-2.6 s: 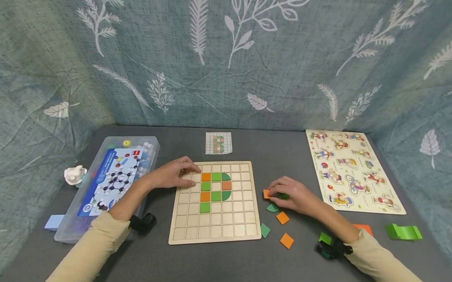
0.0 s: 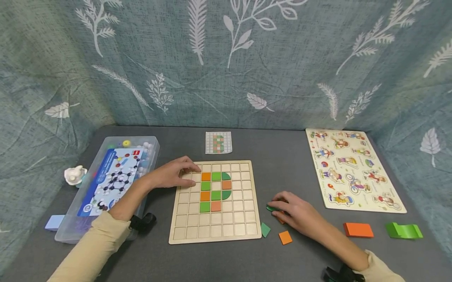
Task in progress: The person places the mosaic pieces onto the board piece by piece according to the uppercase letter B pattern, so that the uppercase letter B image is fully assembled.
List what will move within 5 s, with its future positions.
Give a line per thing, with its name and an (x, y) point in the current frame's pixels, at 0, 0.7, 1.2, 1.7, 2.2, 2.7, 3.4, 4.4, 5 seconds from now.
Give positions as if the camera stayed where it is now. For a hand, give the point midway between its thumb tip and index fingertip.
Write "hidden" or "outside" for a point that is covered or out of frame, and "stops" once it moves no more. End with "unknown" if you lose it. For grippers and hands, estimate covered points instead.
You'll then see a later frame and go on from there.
dark green quarter-circle tile: (271, 208) (260, 206) (235, 200) (230, 205) (228, 206) stops
orange square tile: (285, 237) (285, 237) (285, 237) (285, 237) (285, 237) (285, 237) (284, 236) (260, 226) (205, 217)
right hand: (260, 208) (246, 206) (222, 200) (218, 199) (215, 208) (230, 215) (259, 231) (248, 227) (197, 218)

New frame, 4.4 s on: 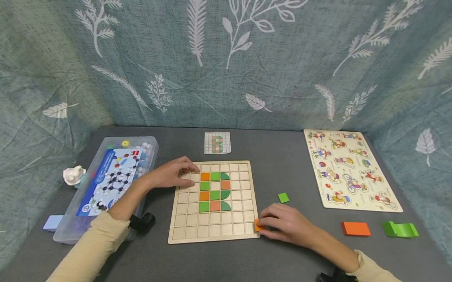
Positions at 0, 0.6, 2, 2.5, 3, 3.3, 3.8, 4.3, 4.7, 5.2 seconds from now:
orange square tile: (259, 226) (204, 217) stops
light green square tile: (283, 197) (283, 197) (283, 197) (283, 198) (283, 198) (276, 197) (232, 217) (203, 233) stops
right hand: (247, 226) (196, 218) (264, 200) (271, 197) (271, 199) (263, 198) (221, 217) (194, 234) (193, 232) (208, 232)

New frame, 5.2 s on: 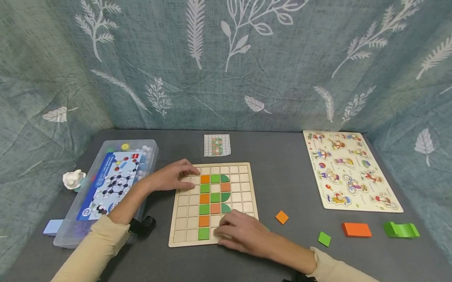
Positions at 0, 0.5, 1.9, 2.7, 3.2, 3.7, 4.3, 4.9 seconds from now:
orange square tile: (282, 217) (282, 216) (273, 218) (220, 233) (216, 233) stops
right hand: (209, 234) (269, 216) (261, 220) (211, 233) (207, 234) (212, 236) (255, 227) (257, 233)

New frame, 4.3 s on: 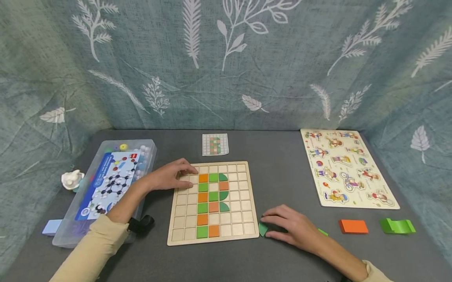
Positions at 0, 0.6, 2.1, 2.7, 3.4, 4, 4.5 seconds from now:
dark green quarter-circle tile: (263, 229) (262, 230) (237, 220) (225, 229) stops
right hand: (253, 225) (254, 231) (227, 218) (214, 229) (254, 221) (305, 238) (306, 237)

